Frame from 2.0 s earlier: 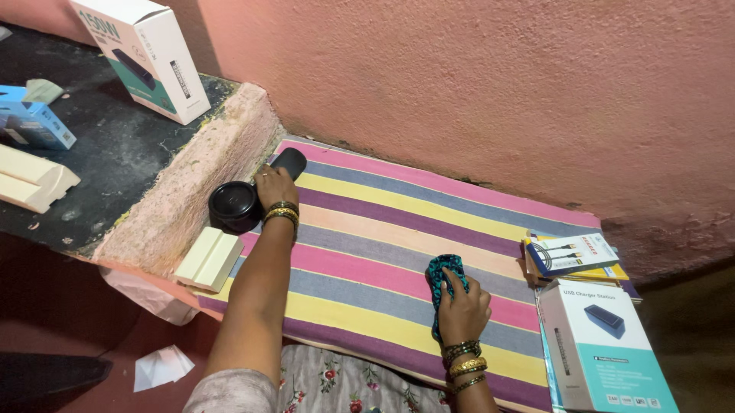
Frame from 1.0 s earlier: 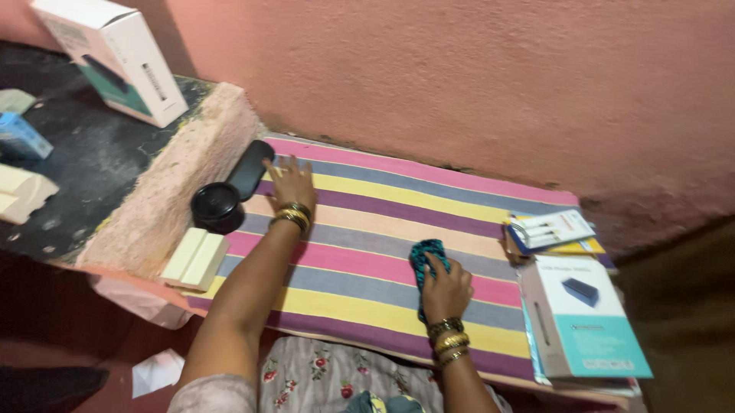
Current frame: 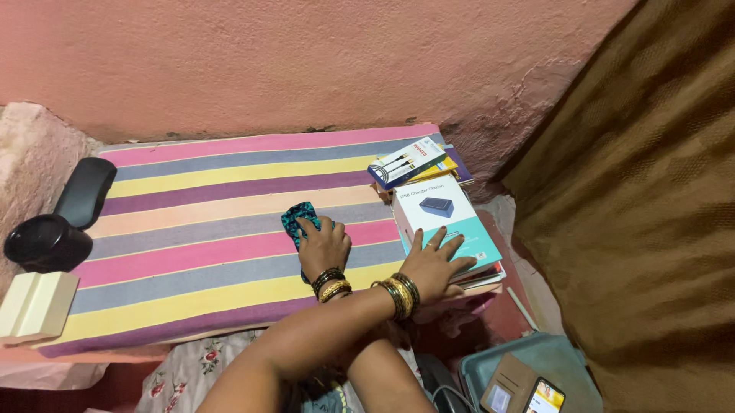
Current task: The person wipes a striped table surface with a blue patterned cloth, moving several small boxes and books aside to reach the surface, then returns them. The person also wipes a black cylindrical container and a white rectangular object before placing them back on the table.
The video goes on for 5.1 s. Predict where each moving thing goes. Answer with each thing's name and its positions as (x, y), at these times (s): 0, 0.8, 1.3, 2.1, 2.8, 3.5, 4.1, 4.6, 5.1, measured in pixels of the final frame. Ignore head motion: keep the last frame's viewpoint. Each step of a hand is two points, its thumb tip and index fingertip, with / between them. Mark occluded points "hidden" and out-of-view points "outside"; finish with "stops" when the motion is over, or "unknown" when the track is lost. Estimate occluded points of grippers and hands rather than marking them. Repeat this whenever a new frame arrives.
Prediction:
blue patterned cloth: (300, 223) (273, 251) (265, 258) (309, 236) (345, 217) (299, 226) (409, 231) (250, 251) (406, 237)
white and teal USB charger box: (443, 225) (409, 255) (392, 264) (341, 233) (330, 230) (343, 230) (331, 264) (349, 257) (312, 248)
left hand: (457, 291)/(472, 258) (400, 299)/(417, 291) (402, 248)/(387, 198) (310, 226)/(288, 207) (299, 224)/(289, 207) (285, 215)/(292, 208) (296, 300)/(267, 246) (291, 303)/(273, 251) (277, 282)/(265, 256)
right hand: (304, 237)/(303, 222) (280, 270)/(269, 260) (263, 294)/(259, 266) (275, 280)/(285, 264) (339, 235)/(340, 216) (304, 248)/(297, 230) (414, 226)/(420, 206) (266, 273)/(253, 254) (410, 226)/(410, 213)

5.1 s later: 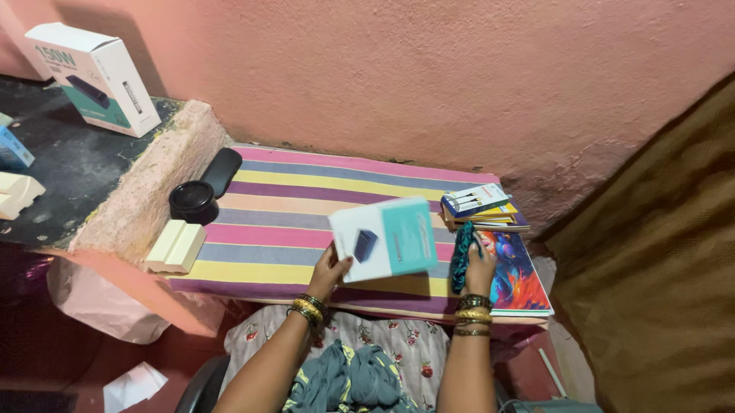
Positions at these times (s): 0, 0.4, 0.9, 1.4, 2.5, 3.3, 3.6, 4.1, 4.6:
blue patterned cloth: (462, 250) (375, 274) (374, 239) (375, 241) (375, 241) (367, 237) (368, 237) (379, 245) (372, 233)
white and teal USB charger box: (385, 240) (368, 212) (263, 190) (261, 184) (256, 169) stops
white and blue cable box: (475, 200) (475, 200) (475, 200) (475, 200) (475, 200) (475, 200) (475, 192) (400, 174) (291, 208)
left hand: (353, 260)/(341, 241) (358, 255)/(341, 246) (265, 213)/(246, 232) (260, 208)/(236, 223) (287, 211)/(270, 184) (446, 224)/(441, 192) (458, 217)/(449, 187) (384, 210)/(364, 191) (294, 250)/(270, 240)
right hand: (468, 241)/(468, 231) (392, 248)/(388, 241) (373, 254)/(375, 237) (374, 254)/(376, 239) (373, 258)/(376, 242) (371, 263)/(379, 250) (371, 265)/(378, 250) (368, 262)/(373, 245) (367, 244)/(373, 224)

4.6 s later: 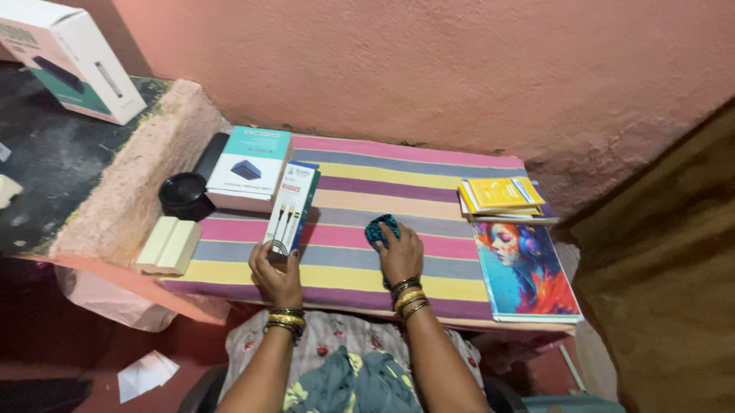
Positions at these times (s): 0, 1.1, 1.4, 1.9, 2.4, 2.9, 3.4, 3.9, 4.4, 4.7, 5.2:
blue patterned cloth: (381, 231) (253, 256) (318, 258) (461, 249) (443, 257) (443, 253) (444, 254) (441, 257) (441, 251) stops
white and blue cable box: (291, 209) (277, 213) (295, 212) (309, 220) (311, 230) (284, 240) (254, 188) (241, 164) stops
left hand: (296, 252)/(269, 243) (282, 264)/(265, 251) (295, 257)/(272, 248) (310, 256)/(285, 246) (312, 259)/(287, 246) (289, 264)/(259, 255) (272, 214)/(243, 211) (250, 196)/(223, 189) (317, 186)/(288, 163) (441, 218)/(430, 186) (479, 199)/(447, 189)
right hand: (376, 242)/(382, 221) (275, 260)/(276, 254) (325, 274)/(319, 265) (457, 265)/(455, 248) (439, 276)/(435, 257) (436, 274)/(434, 253) (436, 275)/(435, 254) (434, 277)/(433, 257) (434, 267)/(430, 255) (435, 266)/(432, 257) (425, 268)/(437, 259)

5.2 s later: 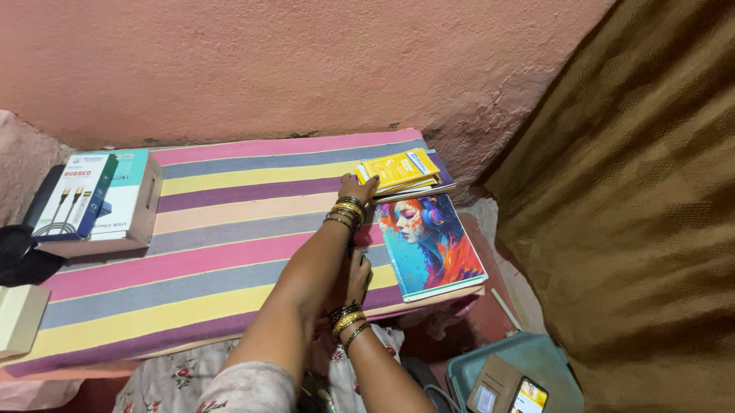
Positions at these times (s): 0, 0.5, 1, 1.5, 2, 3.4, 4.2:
stack of yellow booklets: (397, 171) (357, 183) (241, 257) (246, 258) (207, 269) (129, 282) (90, 292)
left hand: (377, 179)/(347, 175) (330, 200)/(328, 190) (230, 283)/(194, 259) (244, 278)/(209, 258) (211, 266)/(198, 230) (122, 294)/(99, 306) (91, 303)/(73, 349)

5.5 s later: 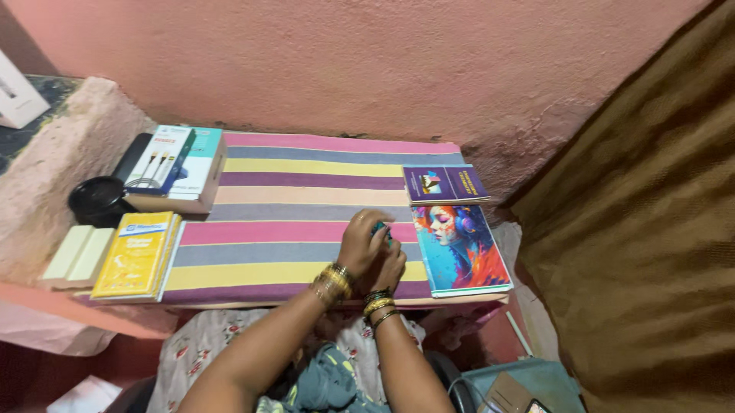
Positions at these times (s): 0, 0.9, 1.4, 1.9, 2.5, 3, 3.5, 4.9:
blue patterned cloth: (381, 231) (377, 233) (375, 234) (377, 236) (377, 236) (370, 238) (373, 235) (353, 204)
purple chemistry book: (444, 185) (444, 178) (365, 203) (317, 242) (317, 242) (317, 242) (317, 242) (302, 245)
left hand: (383, 231)/(387, 220) (414, 206)/(415, 190) (335, 228)/(338, 218) (336, 315)/(340, 295) unknown
right hand: (367, 247)/(375, 236) (366, 248)/(380, 237) (372, 252)/(371, 241) (377, 247)/(376, 236) (377, 249)/(375, 237) (370, 251)/(369, 239) (374, 244)/(371, 235) (349, 216)/(350, 204)

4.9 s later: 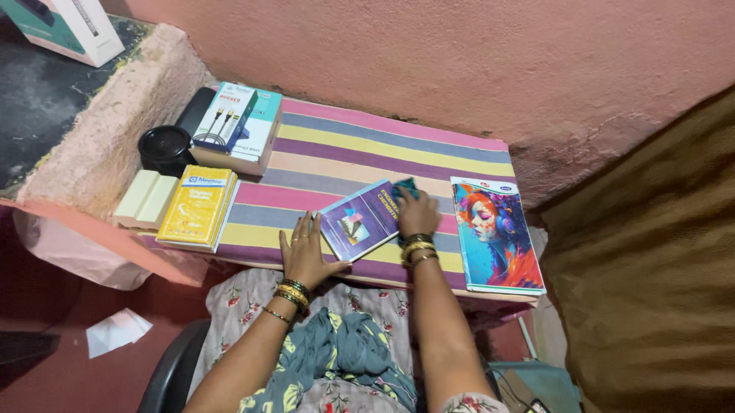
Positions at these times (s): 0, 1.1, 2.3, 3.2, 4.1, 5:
blue patterned cloth: (404, 190) (425, 215) (426, 216) (408, 217) stops
purple chemistry book: (361, 221) (368, 235) (213, 117) (221, 119) stops
notebook with colorful portrait cover: (496, 235) (496, 235) (496, 235) (496, 235) (500, 228) (352, 223)
left hand: (348, 266)/(313, 211) (334, 251)/(324, 236) (166, 137)/(170, 135) (433, 258)/(435, 246) (464, 253)/(479, 246) (301, 235)/(285, 222)
right hand: (399, 200)/(401, 189) (420, 220)/(425, 210) (420, 222)/(426, 212) (402, 233)/(406, 222) stops

